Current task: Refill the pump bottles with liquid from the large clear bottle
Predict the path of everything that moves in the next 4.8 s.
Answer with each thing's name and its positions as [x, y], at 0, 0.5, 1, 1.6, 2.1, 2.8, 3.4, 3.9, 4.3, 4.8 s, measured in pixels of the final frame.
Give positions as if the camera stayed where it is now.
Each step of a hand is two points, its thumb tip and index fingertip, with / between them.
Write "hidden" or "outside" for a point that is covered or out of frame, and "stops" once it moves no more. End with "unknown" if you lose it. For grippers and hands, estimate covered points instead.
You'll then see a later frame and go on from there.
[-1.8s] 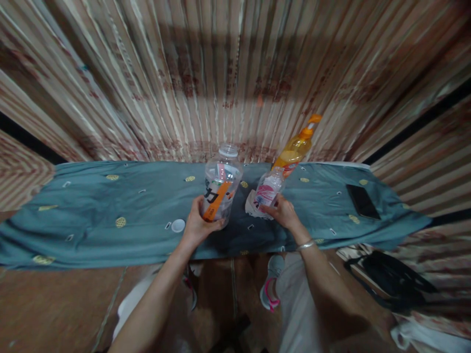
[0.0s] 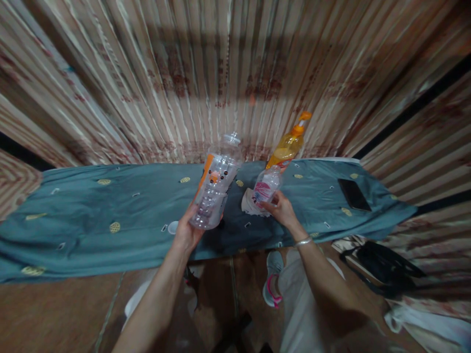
large clear bottle with orange label: [217, 182] [223, 182] [225, 177] [229, 192] [222, 190] [219, 190] [217, 190] [214, 190] [213, 189] [213, 186]
left hand: [199, 203]/[203, 192] [205, 205]/[209, 191] [206, 205]/[210, 185] [200, 202]/[205, 194] [195, 199]/[200, 194] [190, 197]/[198, 191] [187, 197]/[194, 193] [181, 193]/[190, 190] [178, 190]/[185, 190] [176, 182]/[187, 184]
right hand: [260, 202]/[267, 198] [258, 202]/[266, 197] [259, 201]/[268, 199] [258, 202]/[264, 191] [257, 200]/[266, 184] [257, 199]/[265, 182] [259, 198]/[268, 178] stops

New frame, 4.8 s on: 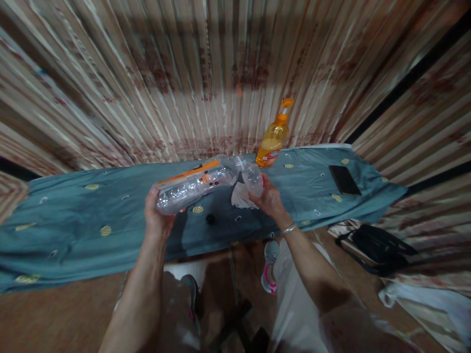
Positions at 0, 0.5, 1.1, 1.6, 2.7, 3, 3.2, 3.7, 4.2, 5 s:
large clear bottle with orange label: [197, 183] [197, 182] [193, 180] [190, 177] stops
left hand: [156, 184]/[169, 184] [164, 186]/[167, 182] [158, 181]/[166, 180] [155, 181]/[163, 179] [157, 180]/[156, 175] stops

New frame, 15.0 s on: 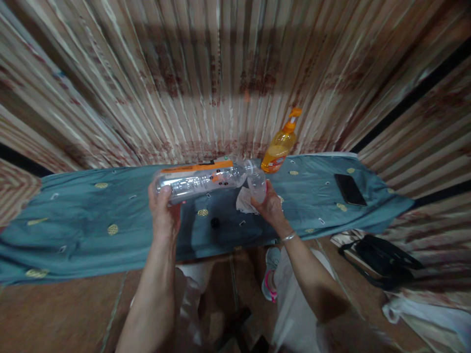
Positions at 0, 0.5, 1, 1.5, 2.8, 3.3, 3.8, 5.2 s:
large clear bottle with orange label: [202, 180] [202, 181] [201, 180] [200, 179] [204, 175] [211, 175] [208, 176] [203, 177]
left hand: [172, 184]/[166, 176] [170, 184]/[164, 177] [170, 184]/[166, 177] [169, 183]/[165, 176] [176, 175]/[173, 171] [183, 178]/[183, 178] [179, 179]/[182, 176] [175, 180]/[173, 175]

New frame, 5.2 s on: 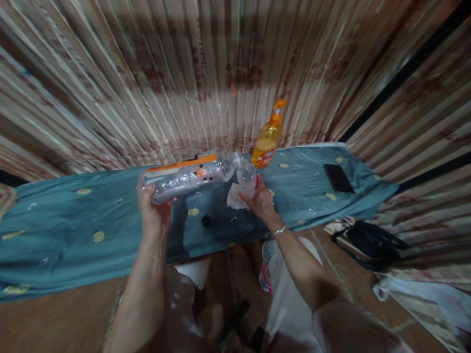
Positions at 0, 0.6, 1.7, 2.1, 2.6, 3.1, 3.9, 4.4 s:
left hand: [155, 181]/[155, 176] [153, 180]/[153, 174] [153, 180]/[150, 169] [153, 180]/[152, 168] [153, 179]/[150, 165] [154, 179]/[151, 168] stops

